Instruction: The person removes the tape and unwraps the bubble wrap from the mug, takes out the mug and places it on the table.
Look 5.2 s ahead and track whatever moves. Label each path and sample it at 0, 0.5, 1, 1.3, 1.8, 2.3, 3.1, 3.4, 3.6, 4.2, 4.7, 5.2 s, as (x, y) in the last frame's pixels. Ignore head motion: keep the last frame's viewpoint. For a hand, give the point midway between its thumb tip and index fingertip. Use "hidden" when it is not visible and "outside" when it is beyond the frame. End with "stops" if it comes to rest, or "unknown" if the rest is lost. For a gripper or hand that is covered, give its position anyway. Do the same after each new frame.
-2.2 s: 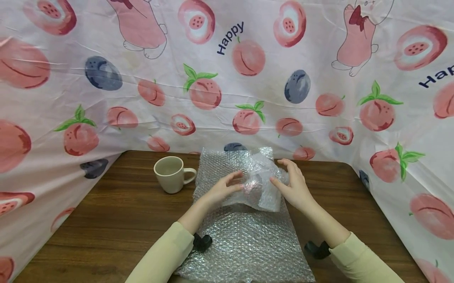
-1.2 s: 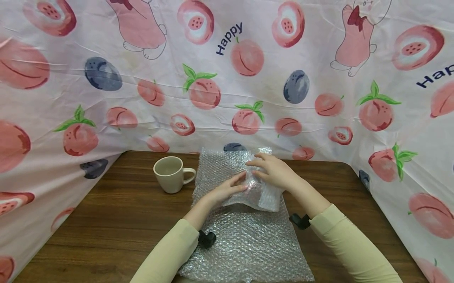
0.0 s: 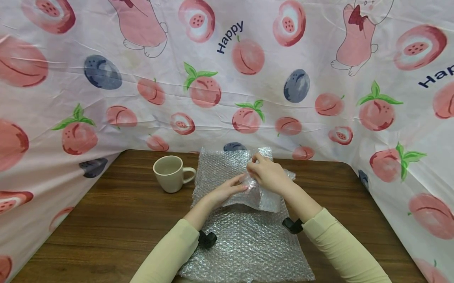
clear bubble wrap sheet: (262, 188) (262, 188) (263, 187) (263, 186) (263, 185) (264, 185) (267, 188) (269, 190) (269, 191) (271, 197) (271, 201) (271, 206)
right hand: (242, 174) (241, 172) (247, 163) (249, 161) (260, 154) (272, 162) (275, 166) (276, 168) (276, 170) (281, 178) (282, 190) (283, 203)

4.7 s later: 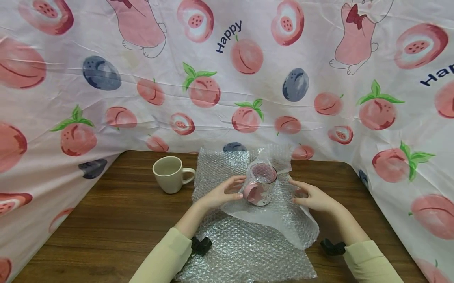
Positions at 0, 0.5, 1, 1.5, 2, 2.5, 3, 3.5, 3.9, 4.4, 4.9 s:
clear bubble wrap sheet: (271, 201) (271, 206) (270, 208) (269, 209) (269, 209) stops
left hand: (237, 186) (236, 184) (236, 182) (236, 181) (236, 180) (237, 178) (237, 175) (235, 175) (233, 175) (230, 174) (227, 173)
right hand: (282, 190) (283, 203) (283, 214) (281, 218) stops

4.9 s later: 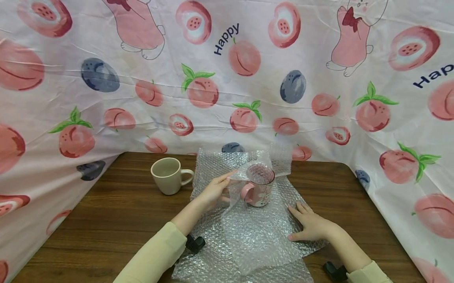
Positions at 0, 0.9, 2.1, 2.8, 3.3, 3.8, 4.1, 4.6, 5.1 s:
left hand: (226, 173) (229, 172) (236, 165) (223, 156) (217, 158) (221, 172) (225, 169) (221, 169) (221, 176)

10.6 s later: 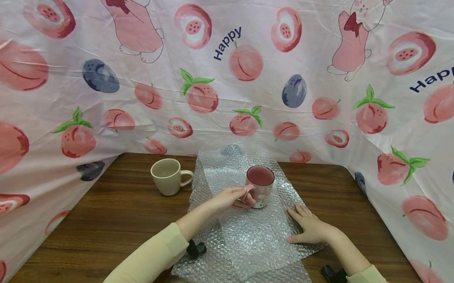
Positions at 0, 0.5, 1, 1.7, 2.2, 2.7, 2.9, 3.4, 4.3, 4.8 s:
pink patterned mug: (259, 188) (259, 188) (259, 188) (259, 188) (260, 191) (258, 189) (254, 188) (248, 186) (235, 187) (229, 188)
left hand: (242, 195) (242, 195) (241, 194) (238, 193) (239, 195) (236, 194) (232, 193) (223, 192) (208, 193) (201, 194)

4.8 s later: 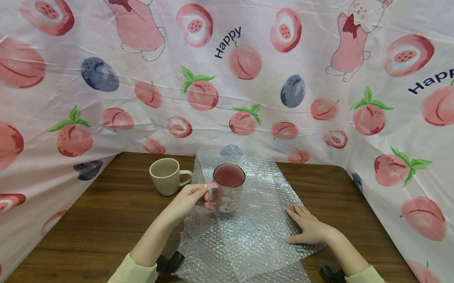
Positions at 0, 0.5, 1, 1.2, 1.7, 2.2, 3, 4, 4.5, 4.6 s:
pink patterned mug: (228, 188) (216, 183) (207, 179) (203, 177) (190, 172) (176, 170) (154, 165) (128, 164) (119, 165) (118, 166)
left hand: (200, 193) (188, 189) (179, 185) (174, 184) (165, 176) (147, 176) (125, 171) (93, 175) (86, 177) (86, 178)

